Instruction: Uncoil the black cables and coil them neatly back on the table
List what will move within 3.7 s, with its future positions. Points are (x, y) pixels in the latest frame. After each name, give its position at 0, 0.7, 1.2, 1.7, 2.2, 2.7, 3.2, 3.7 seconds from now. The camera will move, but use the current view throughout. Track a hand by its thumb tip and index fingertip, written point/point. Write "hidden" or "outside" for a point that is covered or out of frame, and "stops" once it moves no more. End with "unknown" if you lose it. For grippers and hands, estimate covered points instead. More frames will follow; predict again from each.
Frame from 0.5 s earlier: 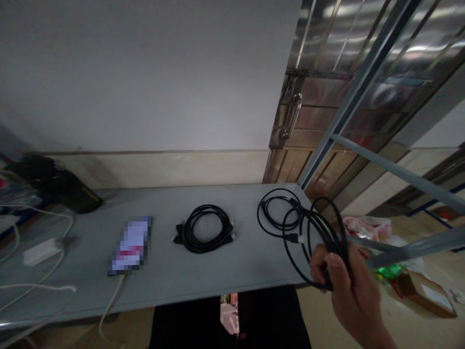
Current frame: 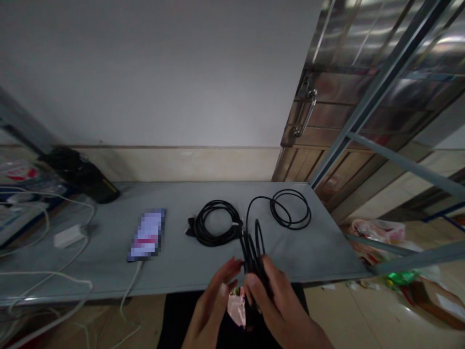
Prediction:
thick black cable: (291, 252) (240, 266) (183, 273) (177, 287) (228, 258) (241, 267) (247, 255) (233, 274)
thin black cable: (289, 209) (289, 209) (308, 202) (306, 209) (309, 212) stops
left hand: (226, 280)/(234, 262) (224, 272)/(230, 262) (165, 297)/(151, 281) (144, 292)/(143, 291) (205, 264)/(208, 270) (201, 258)/(213, 239) (139, 270)/(155, 242) (145, 278)/(159, 255)

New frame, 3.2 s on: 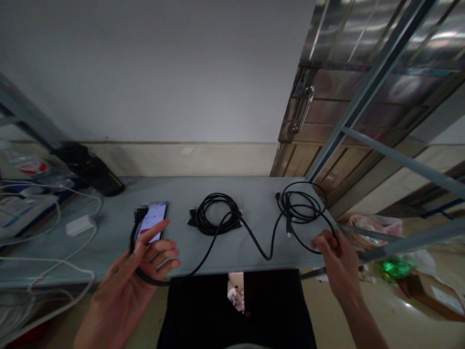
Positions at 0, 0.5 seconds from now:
thick black cable: (243, 238) (231, 256)
left hand: (147, 246)/(160, 226) (152, 254)/(164, 238)
right hand: (319, 234)/(333, 250) (272, 266)/(281, 258)

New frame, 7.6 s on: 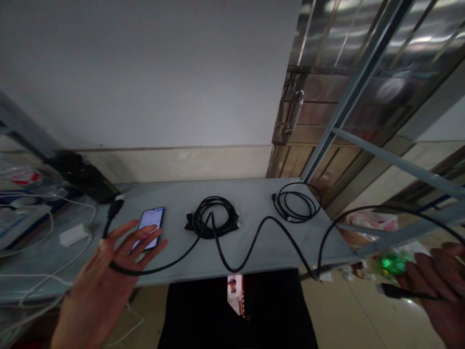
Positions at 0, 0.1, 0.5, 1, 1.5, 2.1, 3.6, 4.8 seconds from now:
thick black cable: (251, 247) (250, 243) (229, 250) (227, 258) (220, 237) (211, 216) (218, 206) (218, 206)
left hand: (114, 231)/(138, 223) (131, 236)/(152, 226) (186, 258)/(202, 251) (214, 256)/(224, 249) (197, 232)/(214, 234) (199, 214)/(187, 202) (228, 228)/(226, 220) (221, 244)/(223, 236)

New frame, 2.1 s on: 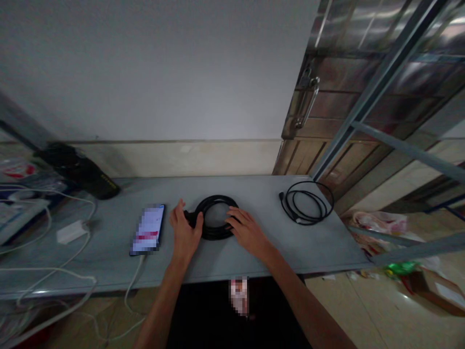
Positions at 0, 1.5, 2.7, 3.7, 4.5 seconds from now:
thick black cable: (214, 217) (222, 207) stops
thin black cable: (307, 203) (307, 205) (308, 212) (251, 252) (269, 252)
left hand: (202, 215)/(189, 201) (232, 230)/(230, 221) (226, 249)/(228, 240) (154, 268)/(182, 256) (157, 280)/(185, 270)
right hand: (231, 229)/(223, 225) (292, 224)/(298, 219) (296, 228)/(298, 230) (346, 252)/(332, 255) unknown

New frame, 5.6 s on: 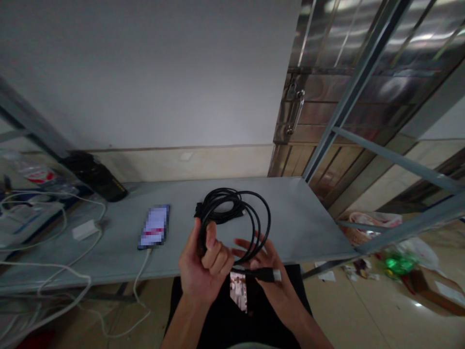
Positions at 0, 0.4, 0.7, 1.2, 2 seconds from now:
thin black cable: (236, 228) (232, 208) (229, 193) (224, 196) (221, 199)
left hand: (201, 222)/(207, 248) (221, 211)/(219, 219) (218, 193)/(216, 192) (213, 200)/(210, 189) (211, 201)/(208, 190)
right hand: (251, 269)/(257, 233) (246, 216)/(244, 213) (240, 185)/(240, 196) (235, 190)/(237, 192) (232, 196)/(236, 188)

